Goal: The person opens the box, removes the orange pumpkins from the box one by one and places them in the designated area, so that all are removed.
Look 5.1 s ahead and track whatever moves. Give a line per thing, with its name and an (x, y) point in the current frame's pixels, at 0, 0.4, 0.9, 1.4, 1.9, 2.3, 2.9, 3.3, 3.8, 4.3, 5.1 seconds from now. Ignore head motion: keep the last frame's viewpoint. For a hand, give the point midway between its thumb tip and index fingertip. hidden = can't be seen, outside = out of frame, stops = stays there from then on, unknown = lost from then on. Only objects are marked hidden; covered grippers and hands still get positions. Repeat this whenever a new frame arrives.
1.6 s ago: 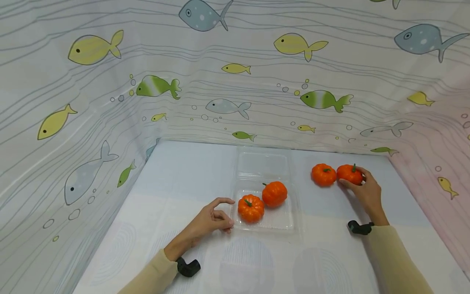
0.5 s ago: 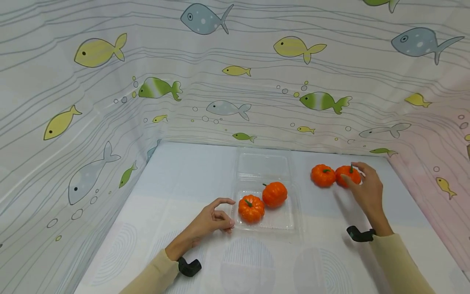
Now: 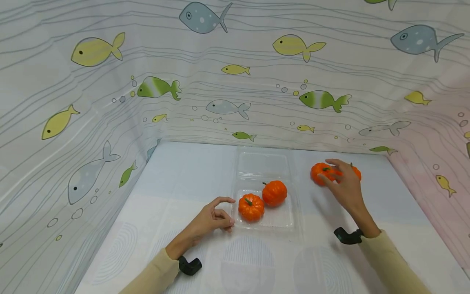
small orange pumpkin: (275, 194) (275, 194) (275, 194) (270, 199) (271, 202) (273, 207) (276, 197) (280, 191) (286, 189) (295, 188) (313, 189)
right hand: (320, 170) (298, 171) (272, 183) (262, 196) (262, 200) (265, 207) (268, 198) (272, 192) (279, 189) (289, 188) (306, 188)

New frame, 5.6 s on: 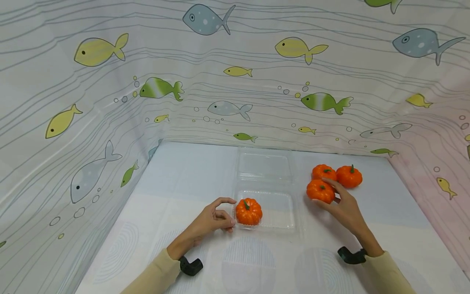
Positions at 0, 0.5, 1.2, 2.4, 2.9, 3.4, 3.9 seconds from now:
right hand: (316, 190) (323, 193) (324, 194) (318, 183) (286, 192) (263, 200) (247, 208)

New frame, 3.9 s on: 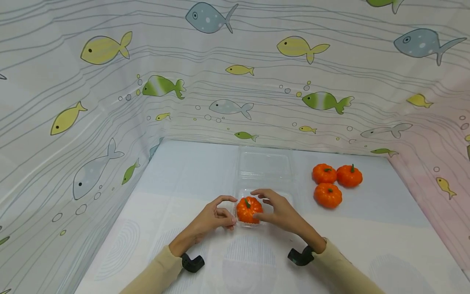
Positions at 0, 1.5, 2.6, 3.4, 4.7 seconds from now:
small orange pumpkin: (249, 210) (250, 208) (264, 201) (288, 195) (341, 193)
right hand: (248, 206) (243, 208) (257, 201) (283, 195) (339, 191)

